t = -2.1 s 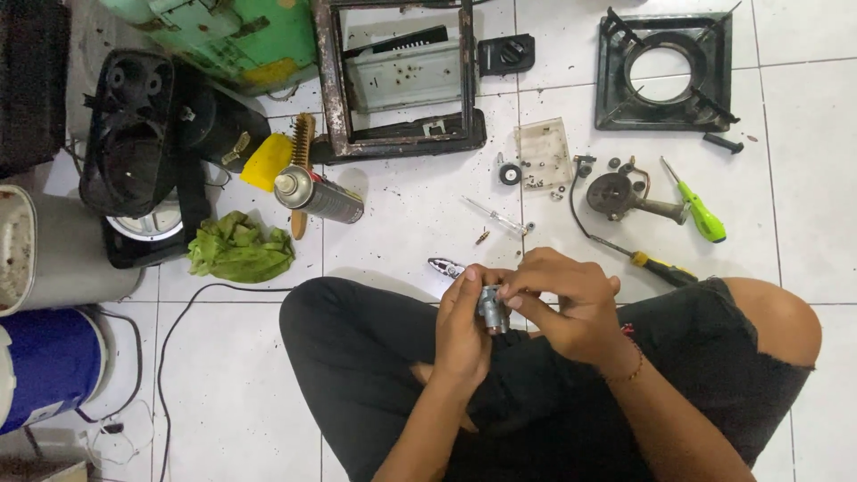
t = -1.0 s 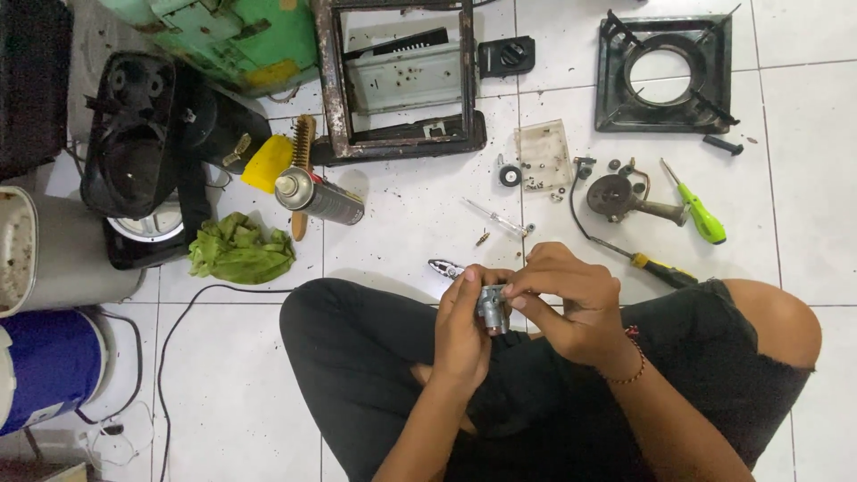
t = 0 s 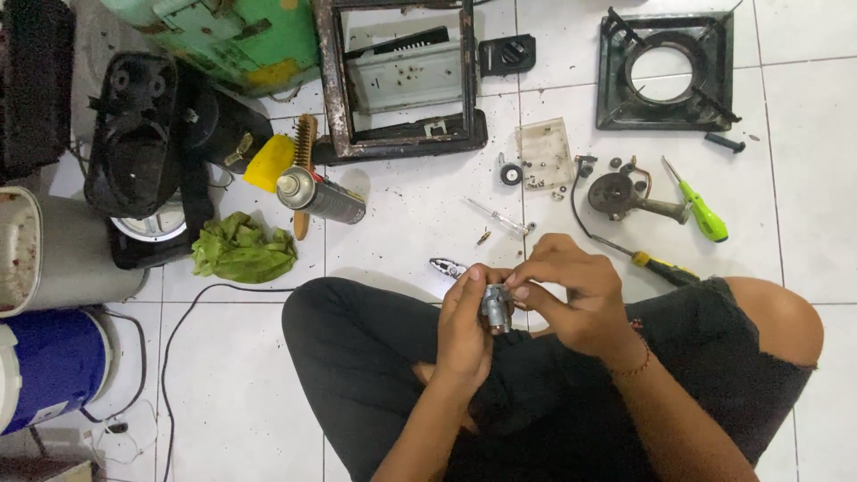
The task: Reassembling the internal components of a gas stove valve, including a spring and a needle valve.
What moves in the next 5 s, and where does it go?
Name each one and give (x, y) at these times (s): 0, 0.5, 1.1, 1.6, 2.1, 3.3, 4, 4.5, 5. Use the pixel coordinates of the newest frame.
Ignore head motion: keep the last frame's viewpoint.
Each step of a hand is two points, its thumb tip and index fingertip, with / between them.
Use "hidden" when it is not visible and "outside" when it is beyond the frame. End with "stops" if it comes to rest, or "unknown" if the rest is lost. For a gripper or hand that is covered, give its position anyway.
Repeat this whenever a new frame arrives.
gray metal gas valve body: (497, 307) (495, 309) (493, 314) (481, 307) (477, 283) (468, 297) (457, 299) (465, 311) (465, 314)
thin metal needle: hidden hidden hidden (520, 285) (506, 274) (489, 301) (494, 307) (505, 306) (505, 307)
left hand: (472, 261)/(493, 292) (470, 261)/(492, 292) (471, 263)/(491, 294) (449, 261)/(482, 286) (450, 265)/(476, 270) (440, 276)/(476, 270) (487, 318)/(469, 271) (510, 325)/(475, 274) (501, 337)/(473, 286)
right hand: (510, 287)/(507, 292) (510, 288)/(507, 293) (512, 287)/(508, 288) (525, 276)/(520, 276) (517, 263)/(517, 261) (495, 298)/(498, 297) (504, 301)/(504, 305) (517, 302)/(511, 302) (525, 307)/(520, 307)

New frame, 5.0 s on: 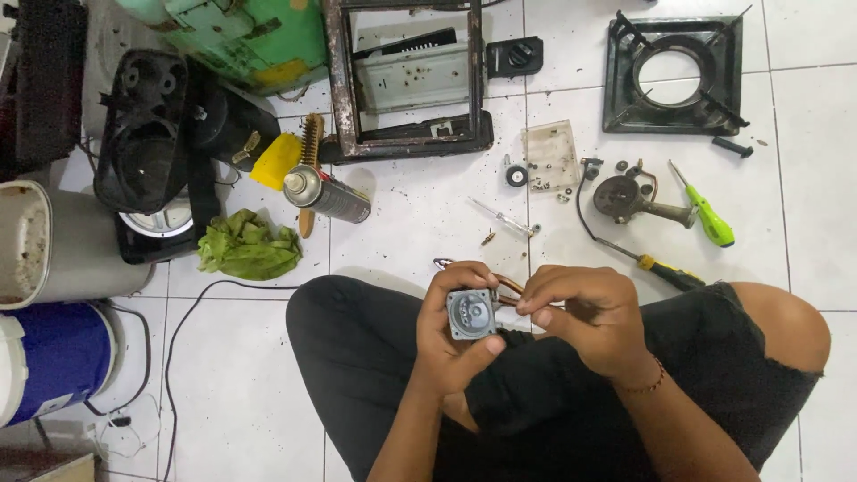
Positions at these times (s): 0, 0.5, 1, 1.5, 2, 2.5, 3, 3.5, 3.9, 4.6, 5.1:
gray metal gas valve body: (470, 313) (474, 308) (474, 309) (474, 307) (470, 300) (466, 300) (477, 311) (480, 312) (478, 312) (479, 310) (480, 300)
thin metal needle: (510, 308) (493, 333) (497, 329) (495, 327) (493, 318) (501, 309) (504, 304) (509, 302) (506, 300) (501, 302) (500, 291)
left hand: (506, 338)/(479, 285) (475, 336)/(481, 276) (481, 338)/(481, 275) (480, 334)/(479, 270) (493, 324)/(475, 277) (487, 324)/(472, 274) (501, 338)/(483, 287) (514, 337)/(489, 290) (511, 338)/(490, 291) (508, 328)/(489, 290) (455, 310)/(487, 272)
right hand: (531, 308)/(526, 307) (505, 343)/(508, 334) (508, 336)/(504, 325) (501, 332)/(501, 325) (502, 308)/(495, 316) (517, 301)/(513, 309) (510, 292)/(507, 299) (518, 290)/(511, 301) (515, 289)/(510, 299) (513, 289)/(507, 300) (507, 284)/(508, 287)

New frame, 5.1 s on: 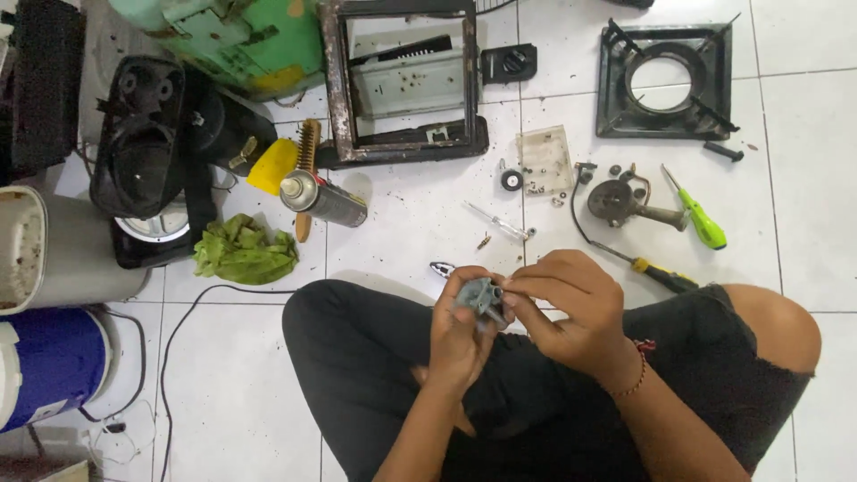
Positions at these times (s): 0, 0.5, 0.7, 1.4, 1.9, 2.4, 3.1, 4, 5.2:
thin metal needle: (499, 289) (508, 294) (499, 287) (504, 289) (505, 285) (529, 286) (503, 317) (498, 305) (498, 286)
left hand: (454, 309)/(486, 271) (466, 308)/(503, 288) (458, 292)/(492, 276) (462, 298)/(495, 281) (458, 292)/(496, 282) (420, 283)/(486, 292) (437, 291)/(499, 297) (466, 308)/(492, 271) (441, 263)/(497, 270)
right hand: (507, 283)/(507, 286) (515, 286)/(509, 289) (506, 284)/(507, 289) (513, 280)/(510, 287) (509, 285)/(508, 290) (537, 283)/(531, 284) (510, 309)/(509, 315) (506, 299)/(505, 304) (506, 279)/(500, 282)

